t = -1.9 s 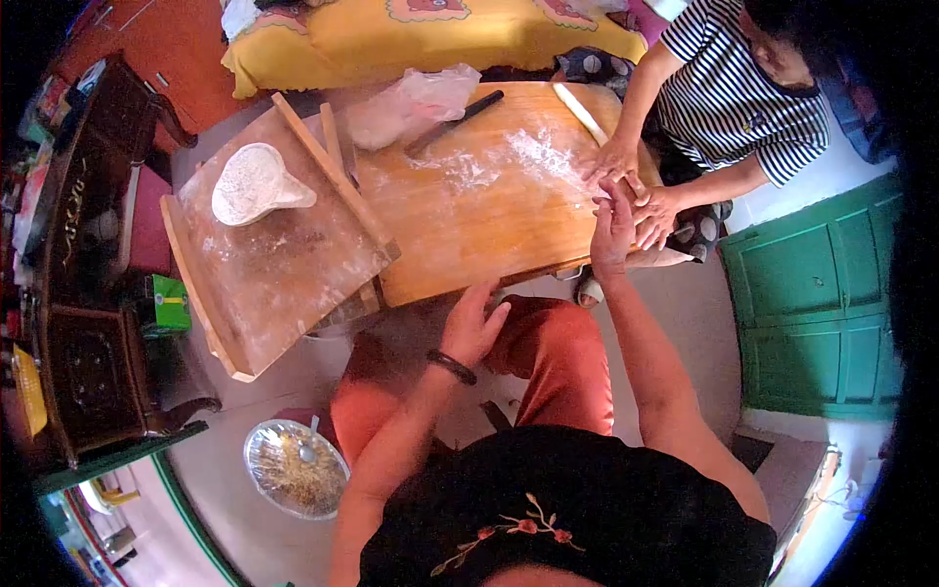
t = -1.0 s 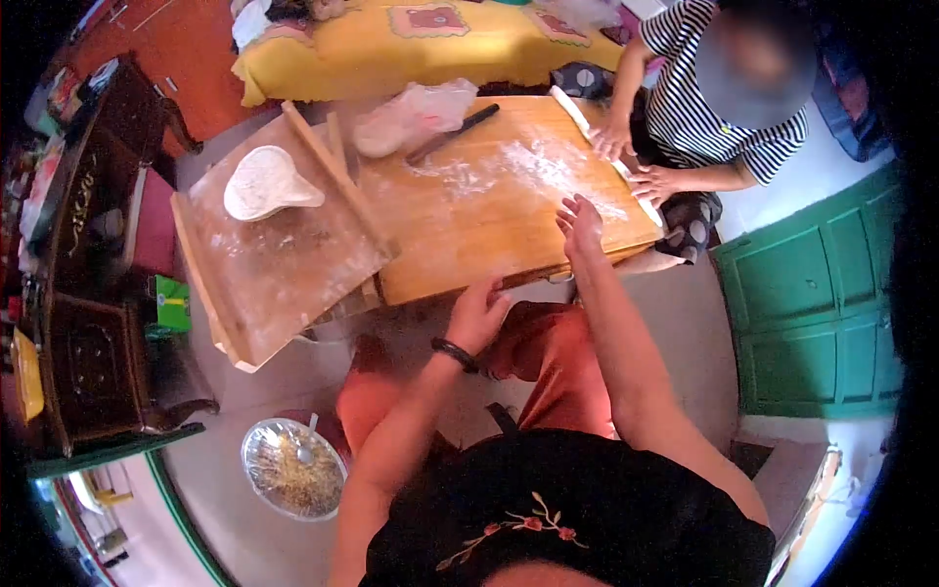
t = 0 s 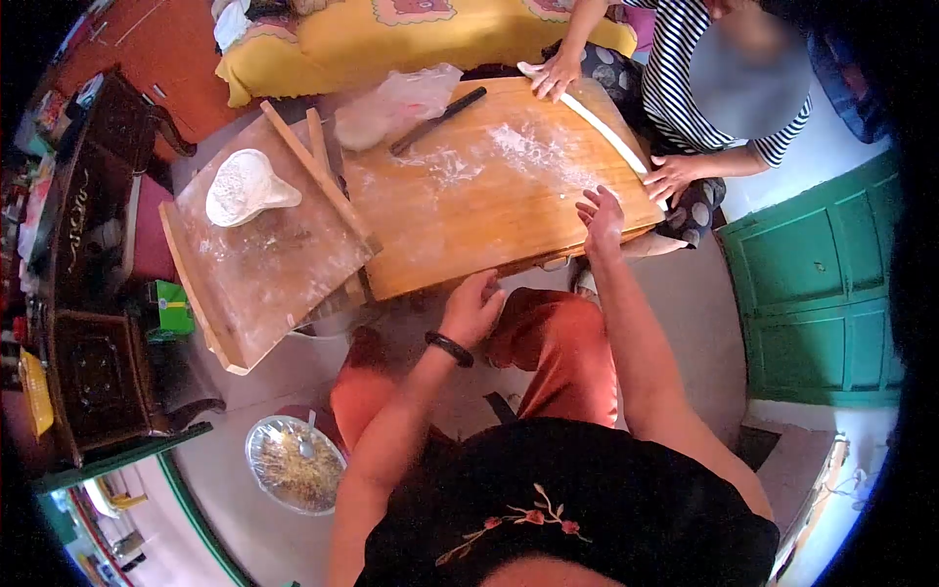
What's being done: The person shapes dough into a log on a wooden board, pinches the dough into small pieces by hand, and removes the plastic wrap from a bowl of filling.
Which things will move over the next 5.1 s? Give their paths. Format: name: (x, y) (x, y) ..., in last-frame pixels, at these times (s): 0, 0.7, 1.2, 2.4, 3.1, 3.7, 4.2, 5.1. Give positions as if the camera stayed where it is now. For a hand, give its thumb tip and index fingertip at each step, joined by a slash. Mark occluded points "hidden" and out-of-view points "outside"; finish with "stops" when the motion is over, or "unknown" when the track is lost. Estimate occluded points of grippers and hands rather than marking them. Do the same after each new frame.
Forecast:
long white dough log: (605, 132) (605, 132) (605, 132) (502, 141) (500, 141) (479, 155) (482, 147) (484, 167)
left hand: (502, 293)/(492, 271) (500, 295)/(491, 275) (497, 281)/(483, 254) (506, 173)/(484, 149) (513, 183)/(492, 149) (500, 180)/(477, 151) (538, 230)/(515, 194) (504, 193)/(478, 165)
right hand: (602, 194)/(598, 185) (603, 200)/(601, 191) (603, 199)/(601, 187) (544, 157)/(544, 138) (522, 161)/(530, 130) (540, 154)/(547, 128) (523, 222)/(525, 184) (543, 145)/(556, 121)

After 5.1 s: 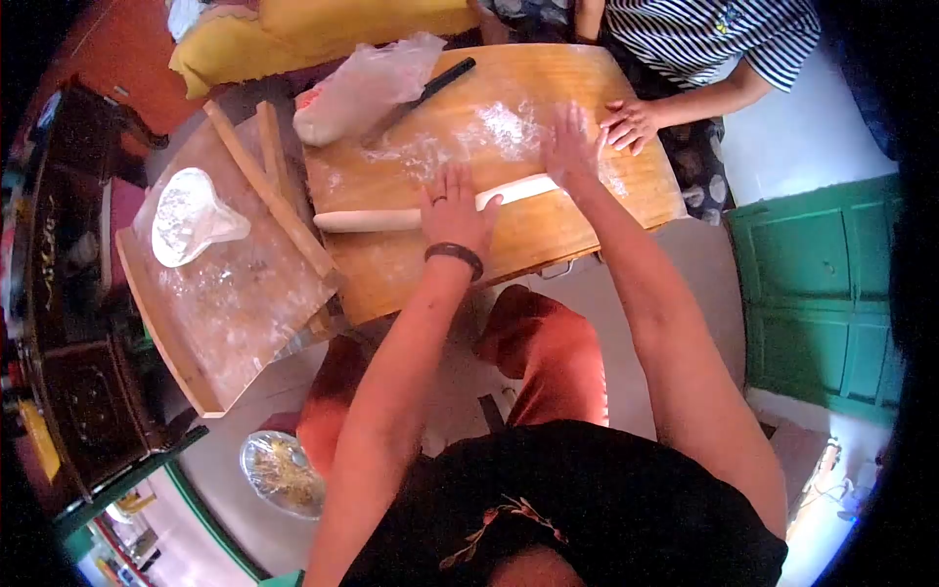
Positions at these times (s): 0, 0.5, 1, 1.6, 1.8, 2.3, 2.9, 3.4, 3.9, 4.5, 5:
long white dough log: (462, 208) (451, 222) (467, 222) (454, 205) (456, 228) (442, 221) (424, 203) (440, 200) (459, 191) (448, 205) (419, 211)
left hand: (497, 195)/(463, 160) (525, 235)/(501, 190) (497, 234)/(473, 190) (532, 178)/(508, 135) (530, 232)/(504, 183) (502, 229)/(482, 185) (492, 130)/(461, 105) (474, 158)/(441, 123) (455, 170)/(425, 137) (459, 194)/(426, 152) (456, 257)/(442, 216)
right hand: (545, 131)/(561, 101) (519, 208)/(527, 167) (537, 216)/(541, 174) (497, 183)/(498, 141) (506, 220)/(503, 178) (510, 204)/(519, 149) (484, 151)/(487, 114) (494, 134)/(508, 100) (522, 135)/(540, 105) (532, 129)/(541, 106) (348, 93)/(335, 89)

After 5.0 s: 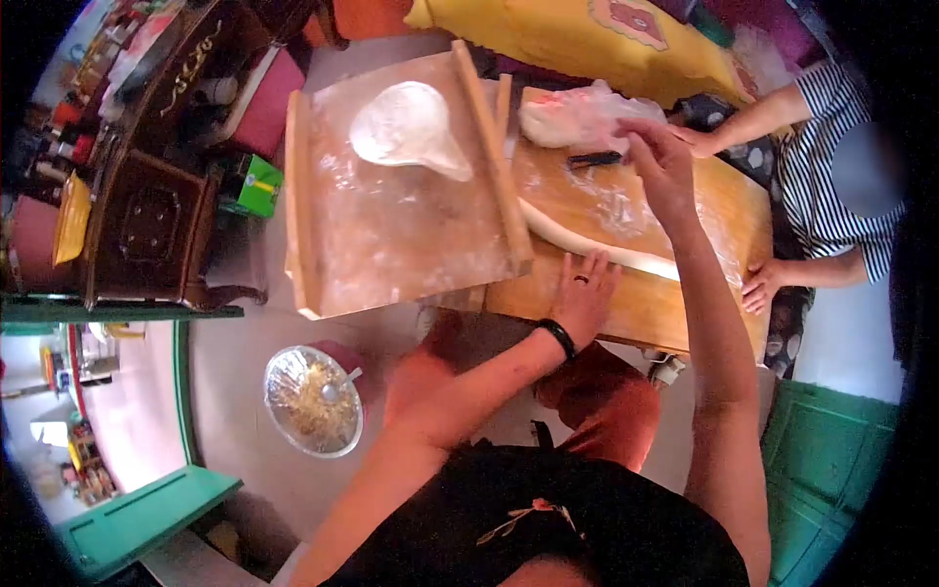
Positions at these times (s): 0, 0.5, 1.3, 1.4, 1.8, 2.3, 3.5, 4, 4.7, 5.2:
long white dough log: (605, 252) (595, 249) (595, 249) (595, 249) (619, 254) (635, 256) (617, 232) (618, 240) (607, 253) (577, 275)
left hand: (604, 303)/(613, 265) (609, 317)/(617, 287) (592, 323)/(601, 287) (592, 323)/(604, 281) (600, 293)/(608, 251) (613, 288)/(628, 250) (656, 214)/(649, 177) (645, 234)/(642, 200) (673, 265)/(655, 259) (634, 293)/(614, 280)
right hand: (630, 136)/(619, 124) (391, 131)/(391, 108) (535, 94)/(518, 83) (652, 125)/(635, 112) (701, 223)/(695, 219) (727, 289)/(724, 282) (680, 204)/(696, 184) (685, 224)/(700, 206) (684, 256)/(659, 250) (679, 227)/(673, 246)

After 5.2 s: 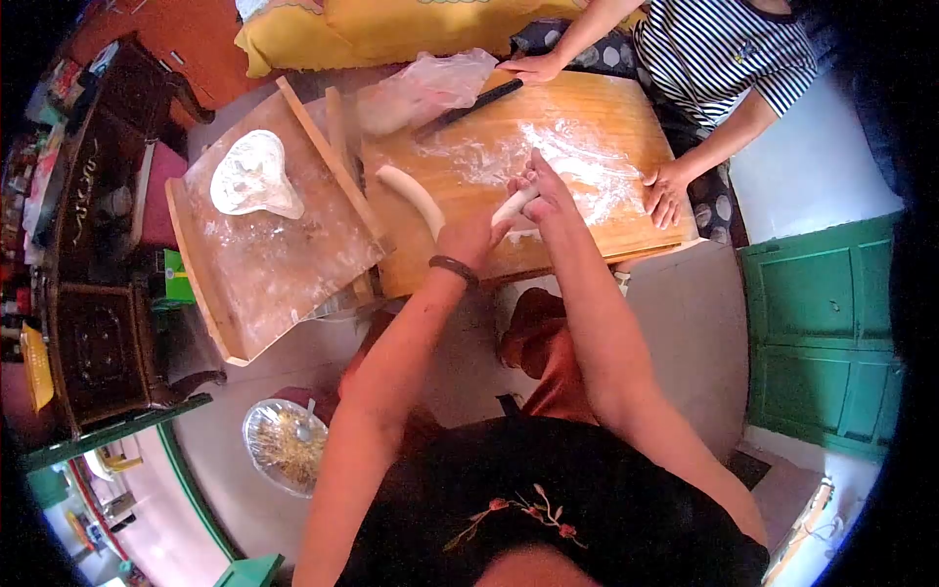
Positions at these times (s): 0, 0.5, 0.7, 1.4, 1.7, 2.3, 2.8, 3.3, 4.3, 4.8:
long white dough log: (448, 232) (444, 240) (442, 242) (436, 255) (434, 259) (419, 234) (434, 236) (427, 236) (440, 238) (438, 221)
left hand: (511, 224)/(491, 222) (494, 229)/(476, 231) (499, 211)/(482, 197) (496, 148)/(521, 179) (508, 167)/(529, 199) (501, 182)/(514, 201) (509, 179)/(521, 193) (501, 181)/(517, 200) (520, 182)/(520, 208) (464, 159)/(505, 192)
right hand: (533, 145)/(533, 165) (563, 141)/(559, 158) (554, 134)/(546, 150) (547, 144)/(526, 154) (511, 202)/(527, 189) (484, 187)/(491, 191) (504, 185)/(507, 192) (498, 184)/(503, 190) (535, 176)/(542, 180) (557, 159)/(552, 169)

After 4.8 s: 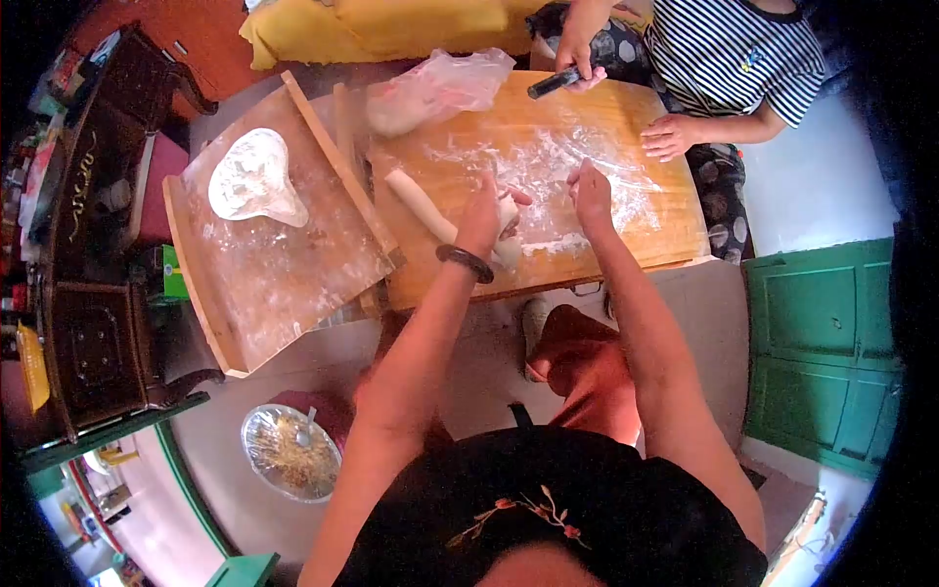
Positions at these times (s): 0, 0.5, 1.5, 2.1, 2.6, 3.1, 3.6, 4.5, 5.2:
long white dough log: (452, 235) (458, 240) (457, 241) (457, 232) (454, 230) (453, 229) (465, 237) (468, 227) (457, 215)
small dough piece: (575, 176) (611, 140) (600, 138) stops
left hand: (481, 169)/(523, 205) (489, 173)/(526, 197) (521, 197)/(535, 220) (519, 194)/(528, 208) (492, 178)/(524, 203) (487, 168)/(531, 204) (525, 202)/(525, 217) (514, 194)/(534, 224) (475, 171)/(514, 185)
right hand: (575, 169)/(570, 180) (587, 145)/(592, 139) (525, 202)/(531, 213) (557, 164)/(559, 160) (571, 163)/(575, 157) (505, 224)/(503, 201) (526, 193)/(532, 199) (511, 215)/(511, 210) (549, 166)/(553, 152)

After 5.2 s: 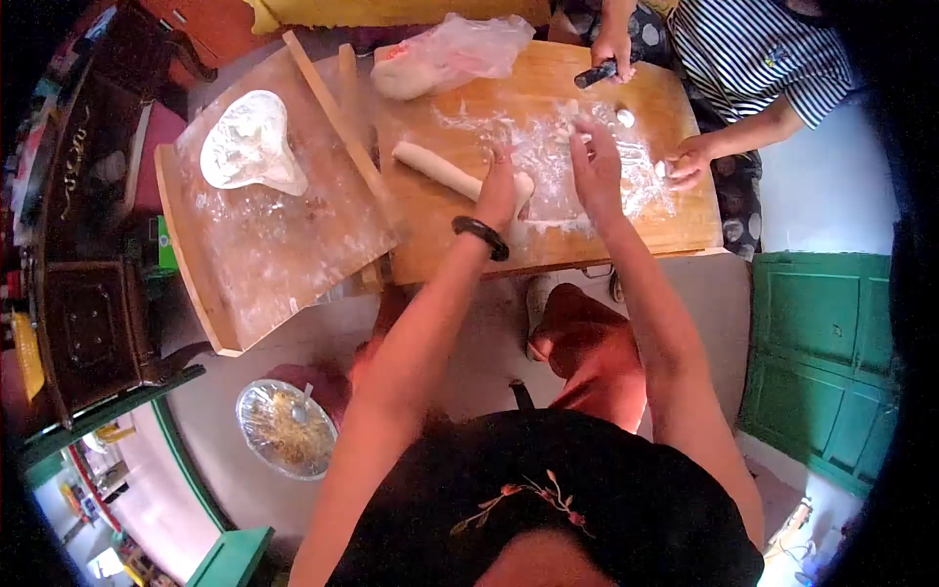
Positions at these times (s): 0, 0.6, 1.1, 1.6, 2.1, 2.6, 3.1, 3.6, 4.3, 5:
small dough piece: (584, 136) (559, 132) (559, 132) (559, 132) (559, 132) (559, 132) (559, 132) (559, 132) hidden hidden
small dough piece: hidden hidden hidden hidden hidden (594, 131) (577, 145) (577, 145) hidden hidden
left hand: (492, 141)/(531, 158) (533, 180)/(539, 197) (495, 144)/(530, 173) (515, 153)/(544, 194) (540, 178)/(538, 190) (510, 153)/(537, 189) (506, 146)/(536, 178) (519, 156)/(545, 194) (550, 188)/(537, 195) (496, 144)/(533, 158)
right hand: (570, 141)/(576, 126) (522, 184)/(529, 189) (589, 129)/(597, 110) (517, 199)/(525, 191) (535, 169)/(540, 175) (600, 132)/(601, 133) (564, 175)/(564, 163) (522, 202)/(520, 186) (545, 159)/(553, 170) (527, 185)/(530, 178)

